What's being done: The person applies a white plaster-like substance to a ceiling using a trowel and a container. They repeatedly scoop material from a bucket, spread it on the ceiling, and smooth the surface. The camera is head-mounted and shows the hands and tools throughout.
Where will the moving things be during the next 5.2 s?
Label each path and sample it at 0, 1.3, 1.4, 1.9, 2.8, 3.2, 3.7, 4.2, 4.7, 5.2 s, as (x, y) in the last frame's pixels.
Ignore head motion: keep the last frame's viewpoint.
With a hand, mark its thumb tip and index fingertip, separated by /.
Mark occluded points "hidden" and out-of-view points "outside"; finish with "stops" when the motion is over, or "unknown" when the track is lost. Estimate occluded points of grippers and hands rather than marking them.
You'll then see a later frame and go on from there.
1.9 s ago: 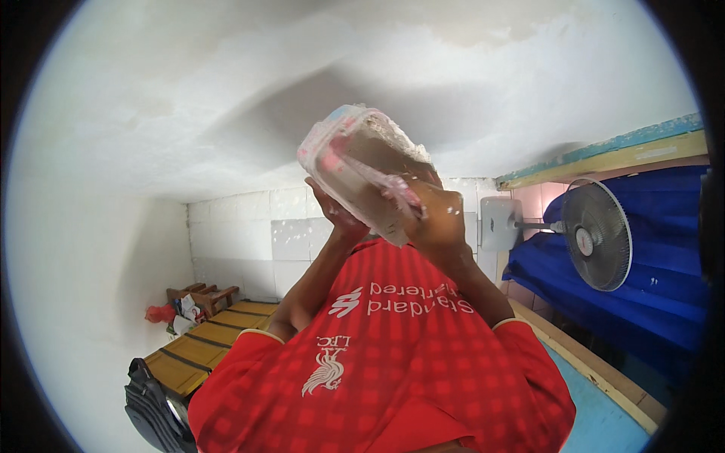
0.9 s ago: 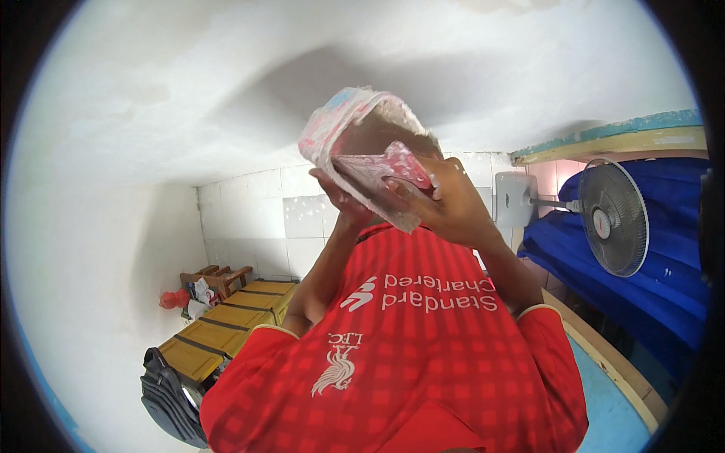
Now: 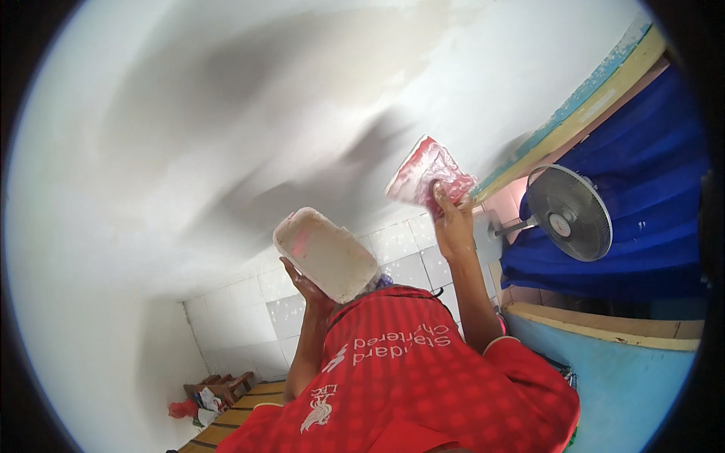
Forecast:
plaster-coated rectangular plastic tub: (326, 255) (315, 256) (313, 257) (321, 253) (312, 245) (311, 257) (324, 252) (326, 241) (336, 233) (336, 233)
red plastic scraper: (429, 178) (375, 121) (334, 166) (421, 148) (451, 84) (379, 126) (419, 170) (348, 274) (360, 259) (365, 252)
left hand: (284, 255)/(295, 229) (292, 256)/(290, 233) (300, 260)/(291, 237) (288, 254)/(298, 229) (293, 249)/(290, 223) (303, 263)/(293, 241) (272, 267)/(297, 226) (280, 280)/(305, 234) (297, 266)/(321, 233) (295, 253)/(314, 229)
right hand: (435, 186)/(434, 178) (384, 138)/(387, 123) (345, 177)/(345, 167) (420, 160)/(419, 152) (435, 112)/(440, 92) (395, 150)/(391, 128) (417, 195)/(415, 189) (350, 280)/(342, 268) (356, 270)/(355, 265) (357, 268)/(359, 264)

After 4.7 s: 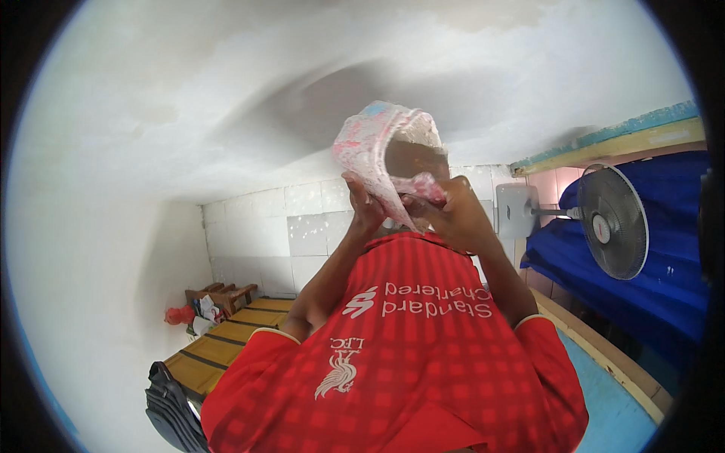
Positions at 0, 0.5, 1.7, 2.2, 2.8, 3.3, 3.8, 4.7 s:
plaster-coated rectangular plastic tub: (390, 156) (391, 155) (379, 173) (389, 167) (378, 159) (393, 173) (389, 164) (384, 165)
red plastic scraper: (417, 188) (422, 183) (507, 115) (481, 156) (504, 202) (453, 187) (435, 215) (505, 128)
left hand: (339, 181)/(372, 153) (342, 166)/(366, 145) (335, 157)/(363, 130) (348, 157)/(385, 143) (325, 148)/(371, 128) (334, 153)/(388, 143) (337, 149)/(381, 139) (333, 153)/(365, 135)
right hand: (410, 199)/(410, 193) (410, 197)/(411, 194) (518, 126)/(512, 115) (469, 167)/(473, 156) (500, 203)/(507, 191) (482, 205)/(461, 185) (463, 219)/(446, 208) (517, 137)/(509, 131)

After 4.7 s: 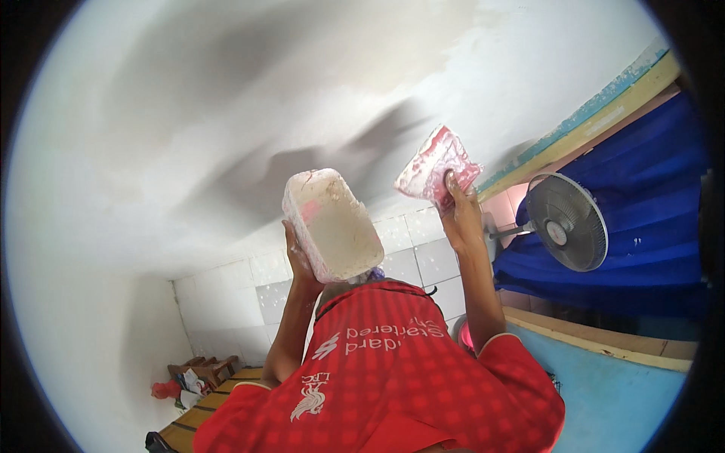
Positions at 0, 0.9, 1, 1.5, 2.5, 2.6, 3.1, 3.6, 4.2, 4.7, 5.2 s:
plaster-coated rectangular plastic tub: (333, 225) (330, 219) (331, 221) (311, 230) (317, 228) (317, 227) (322, 224) (319, 228) (321, 227) (321, 225) (300, 238)
red plastic scraper: (437, 168) (394, 143) (440, 133) (332, 150) (414, 110) (401, 135) (393, 91) (411, 145) (403, 112) (475, 70) (482, 105)
left hand: (285, 221)/(312, 200) (283, 217)/(311, 197) (283, 218)/(311, 196) (270, 232)/(300, 214) (277, 230)/(306, 209) (276, 229)/(304, 209) (280, 224)/(307, 206) (280, 230)/(306, 210) (282, 230)/(310, 211) (281, 228)/(308, 208) (259, 246)/(285, 221)
right hand: (449, 173)/(442, 169) (412, 160)/(405, 137) (437, 145)/(439, 126) (347, 161)/(345, 143) (416, 130)/(406, 110) (410, 151)/(399, 130) (398, 115)/(401, 95) (417, 153)/(412, 155) (407, 135)/(397, 114) (459, 90)/(471, 67) (468, 111)/(474, 91)

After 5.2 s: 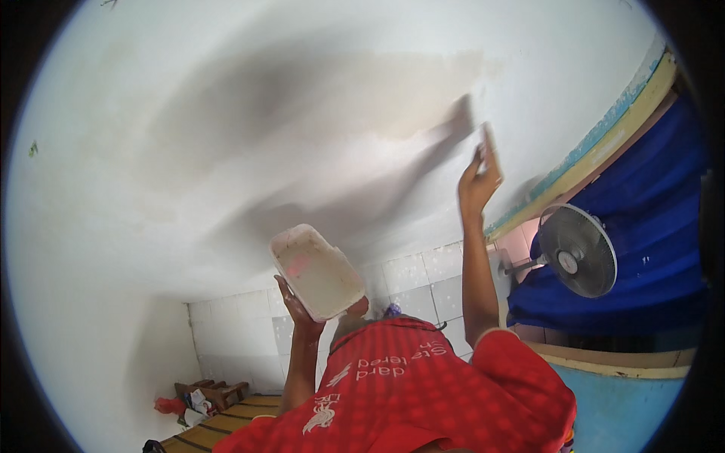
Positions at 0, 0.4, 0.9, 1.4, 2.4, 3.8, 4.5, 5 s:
plaster-coated rectangular plastic tub: (317, 272) (316, 269) (274, 279) (267, 297) (286, 341) (335, 349) (340, 359) (340, 354)
red plastic scraper: (488, 147) (351, 246) (346, 267) (266, 290) (313, 338) (350, 356) stops
left hand: (278, 277)/(304, 256) (280, 273)/(297, 251) (237, 273)/(263, 252) (232, 271)/(276, 266) (250, 311)/(296, 308) (338, 325)/(357, 343) (341, 339)/(357, 354) (344, 333)/(359, 352)
right hand: (475, 153)/(481, 134) (355, 241)/(347, 231) (347, 281)/(360, 267) (272, 302)/(273, 286) (329, 389)/(342, 377) (359, 388)/(362, 390) (370, 388)/(370, 389) (371, 391)/(372, 392)

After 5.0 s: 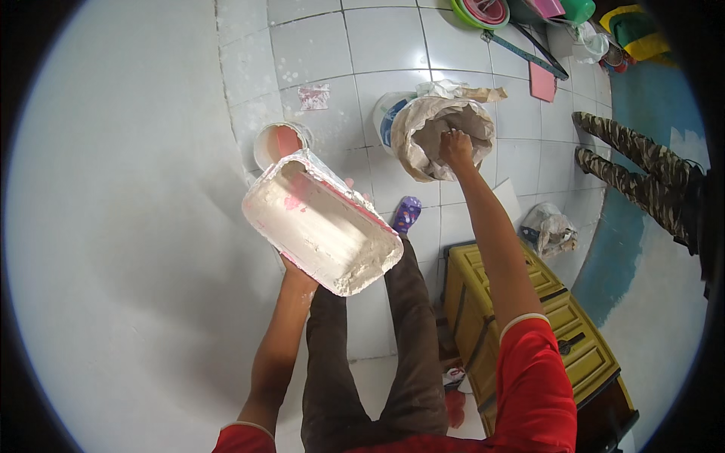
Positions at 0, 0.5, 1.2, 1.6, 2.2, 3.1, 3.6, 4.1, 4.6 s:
plaster-coated rectangular plastic tub: (322, 224) (321, 231) (314, 234) (310, 236) (329, 195) (357, 153) (357, 168) (338, 169) (296, 199)
red plastic scraper: (343, 195) (343, 203) (334, 206) (330, 207) (353, 168) (382, 131) (379, 140) (352, 129) hidden
metal trowel with white handle: (449, 130) (437, 149) (425, 147) (422, 149) (443, 151) (433, 207) (408, 208) (425, 187) (462, 158)
right hand: (444, 144)/(445, 142) (435, 150)/(440, 144) (425, 151)/(433, 146) (422, 157)/(437, 146) (452, 174)/(460, 161) (475, 273)/(482, 232) (461, 279)/(448, 238) (472, 281)/(476, 238) (470, 183)/(478, 165)

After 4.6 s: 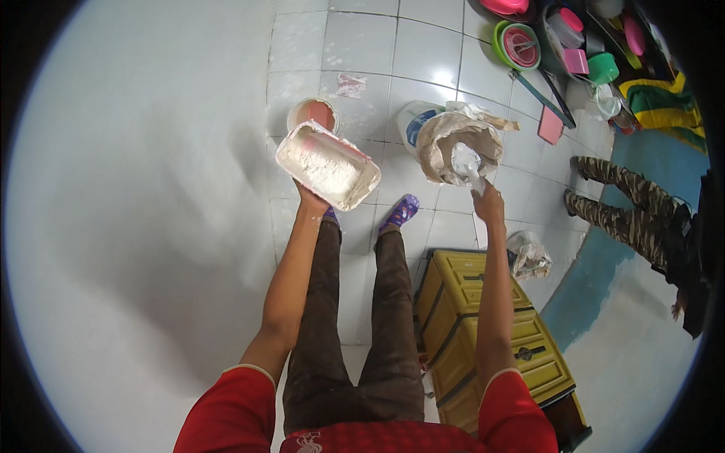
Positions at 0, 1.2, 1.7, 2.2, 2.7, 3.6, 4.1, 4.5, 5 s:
plaster-coated rectangular plastic tub: (327, 166) (287, 168) hidden hidden hidden (280, 158) (284, 147) (278, 151) (281, 156)
red plastic scraper: hidden (292, 150) hidden hidden hidden (275, 145) (281, 132) (275, 136) (277, 141)
small salmon-pink plastic cup: (318, 114) (318, 114) (313, 133) (314, 131) (307, 130) (309, 126) (300, 144) (300, 142) (317, 119)
left hand: (297, 156)/(321, 140) (267, 175)/(275, 158) unknown
right hand: (471, 190)/(480, 177) (332, 117)/(315, 114) (330, 138)/(317, 119) (329, 138)/(317, 115) (325, 139)/(311, 113) (335, 130)/(312, 106) (326, 147)/(297, 123) (322, 144)/(296, 123) (330, 131)/(321, 102)

